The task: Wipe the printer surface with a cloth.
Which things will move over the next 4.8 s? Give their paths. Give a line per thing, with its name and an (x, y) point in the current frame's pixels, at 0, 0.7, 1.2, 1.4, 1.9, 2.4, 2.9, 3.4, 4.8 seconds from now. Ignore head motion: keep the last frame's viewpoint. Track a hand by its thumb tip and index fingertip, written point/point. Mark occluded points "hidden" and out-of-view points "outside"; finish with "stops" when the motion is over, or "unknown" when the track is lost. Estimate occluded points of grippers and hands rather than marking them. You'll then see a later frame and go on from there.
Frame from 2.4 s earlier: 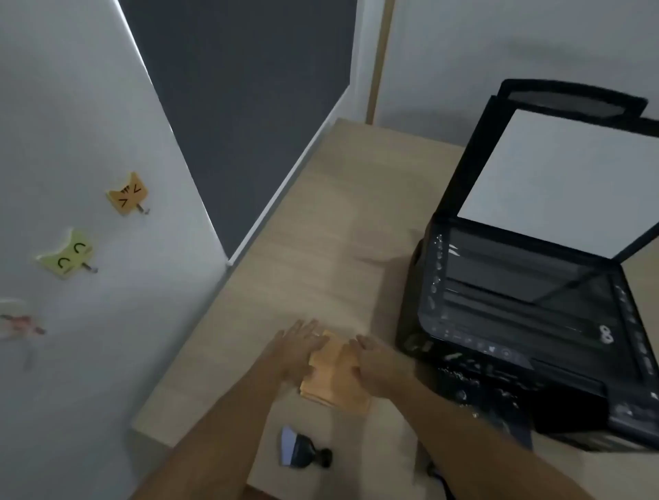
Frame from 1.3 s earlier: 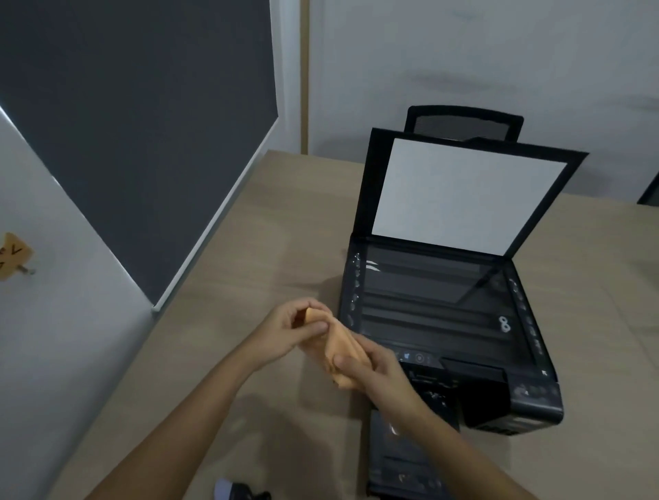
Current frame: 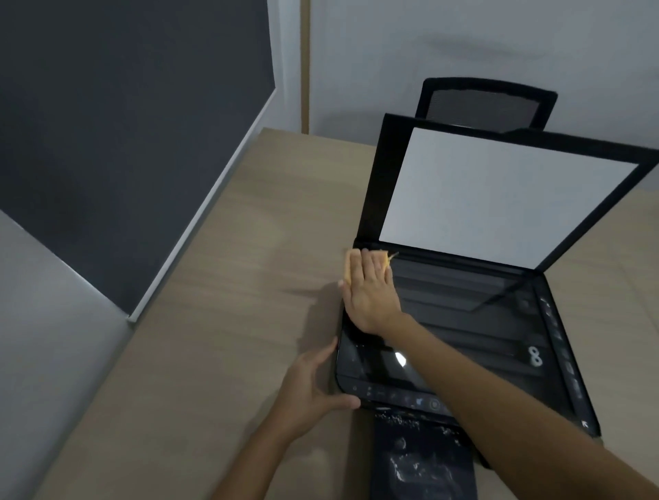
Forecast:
orange cleaning cloth: (369, 264) (392, 260) (370, 330) (398, 359) (387, 355) (466, 379) (404, 362) (548, 401) (545, 288)
left hand: (365, 405)/(350, 337) (360, 402)/(348, 338) (354, 405)/(345, 337) (351, 408)/(340, 339) (343, 400)/(333, 340) (338, 399)/(335, 338) (339, 357)/(344, 342) (367, 335)/(335, 315) (382, 338)/(341, 323)
right hand: (342, 278)/(358, 252) (362, 273)/(369, 249) (354, 373)/(339, 334) (387, 402)/(366, 362) (367, 396)/(356, 351) (437, 408)/(429, 369) (377, 402)/(368, 368) (574, 385)/(547, 394) (534, 292)/(527, 284)

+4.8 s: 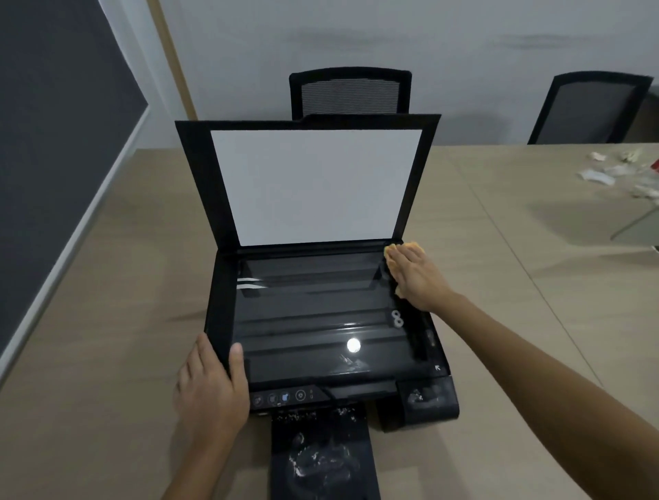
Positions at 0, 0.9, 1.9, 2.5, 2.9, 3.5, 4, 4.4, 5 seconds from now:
orange cleaning cloth: (403, 255) (449, 291) (408, 268) (434, 376) (427, 363) (415, 357) (405, 361) (373, 375) (407, 360)
right hand: (392, 261)/(391, 255) (470, 280)/(452, 252) (402, 284)/(407, 263) (439, 397)/(439, 356) (420, 400)/(414, 367) (403, 387)/(395, 360) (420, 377)/(387, 354) (351, 399)/(325, 379) (418, 397)/(394, 374)

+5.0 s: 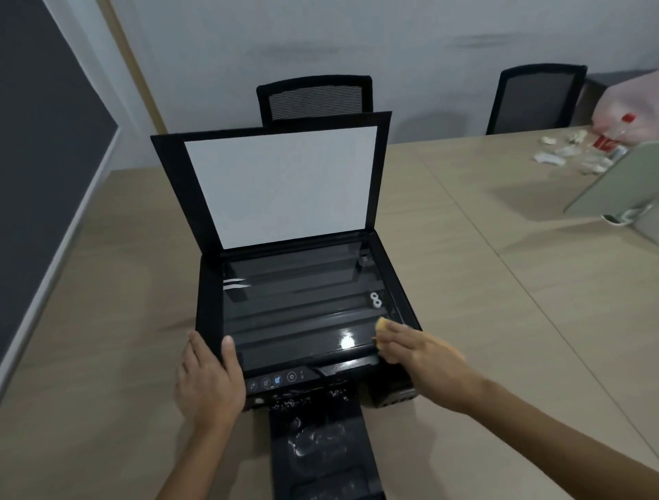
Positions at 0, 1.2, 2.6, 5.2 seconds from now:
orange cleaning cloth: (385, 332) (395, 278) (147, 491) (300, 401)
left hand: (229, 338)/(197, 338) (226, 336)/(198, 336) (114, 469)/(159, 458) (272, 388)/(252, 403)
right hand: (399, 364)/(374, 346) (402, 311)/(384, 282) (242, 407)/(241, 363) (403, 313)/(396, 301)

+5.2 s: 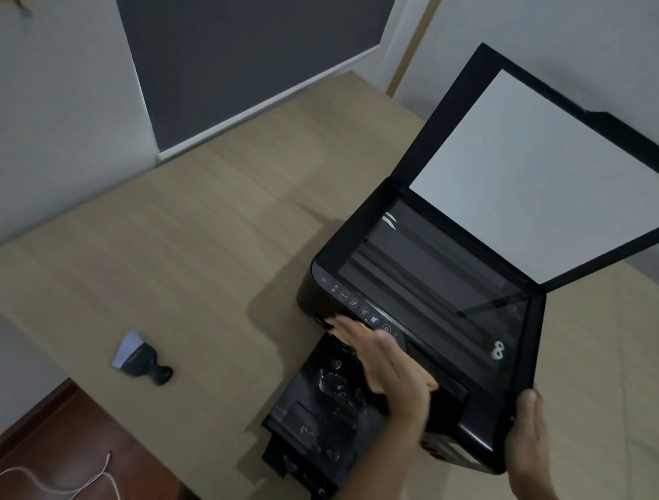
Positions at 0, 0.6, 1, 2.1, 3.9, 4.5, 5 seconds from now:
orange cleaning cloth: (383, 358) (318, 253) (323, 313) (444, 459) hidden (362, 232) (444, 343)
left hand: (377, 325)/(338, 318) (303, 214)/(335, 217) (293, 285)/(313, 265) (438, 425)/(442, 433) unknown

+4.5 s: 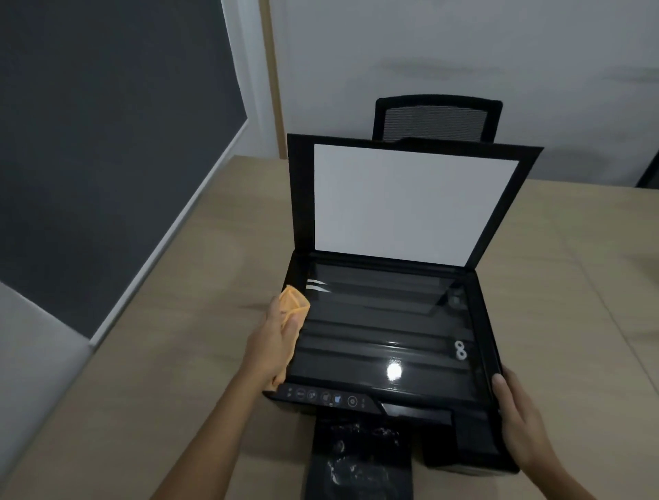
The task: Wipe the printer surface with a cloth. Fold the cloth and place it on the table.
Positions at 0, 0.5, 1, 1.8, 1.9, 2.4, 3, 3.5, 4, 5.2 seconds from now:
orange cleaning cloth: (290, 318) (380, 414) (350, 381) (465, 289) (466, 307) (466, 313) (461, 422) (457, 450) (363, 499) (112, 479)
left hand: (295, 313)/(282, 294) (354, 371)/(362, 348) (257, 335)/(240, 325) (286, 334)/(268, 327) (285, 334)/(265, 326) (281, 330)/(266, 327) (278, 336)/(263, 331) (273, 333)/(263, 326) (347, 498)/(339, 467) (80, 465)/(84, 452)
right hand: (498, 375)/(483, 359) (409, 409)/(409, 363) (358, 414)/(345, 377) (470, 306)/(476, 287) (477, 328)/(481, 304) (479, 340)/(483, 308) (474, 454)/(458, 406) (433, 455)/(418, 410) (375, 478)/(344, 451) (148, 443)/(152, 417)

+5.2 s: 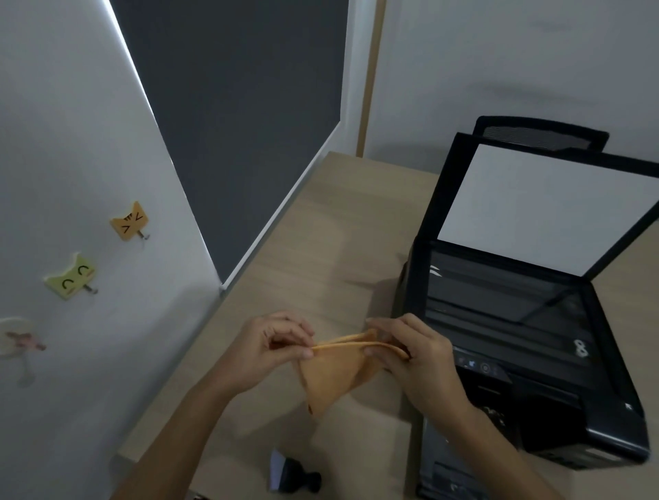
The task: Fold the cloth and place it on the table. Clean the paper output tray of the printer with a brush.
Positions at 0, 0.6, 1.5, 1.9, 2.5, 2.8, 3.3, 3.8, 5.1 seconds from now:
orange cleaning cloth: (338, 369) (339, 354) (305, 389) (313, 386) (290, 374) (269, 375) (305, 376) (296, 377) (296, 377)
small black-handled brush with white bristles: (292, 475) (292, 475) (292, 475) (292, 475) (292, 475) (292, 475) (292, 475) (293, 475) (485, 495)
left hand: (315, 354)/(316, 345) (300, 340)/(297, 335) (239, 402)/(246, 397) (305, 379)/(302, 368) (289, 394)/(292, 392) (249, 395)/(233, 379) (285, 424)/(298, 402) (280, 404)/(289, 389) (417, 491)/(427, 499)
right hand: (367, 348)/(369, 330) (369, 275)/(371, 283) (365, 395)/(355, 398) (372, 363)/(362, 358) (324, 343)/(323, 342) (285, 346)/(287, 354) (329, 396)/(325, 401) (315, 478)/(319, 461) outside

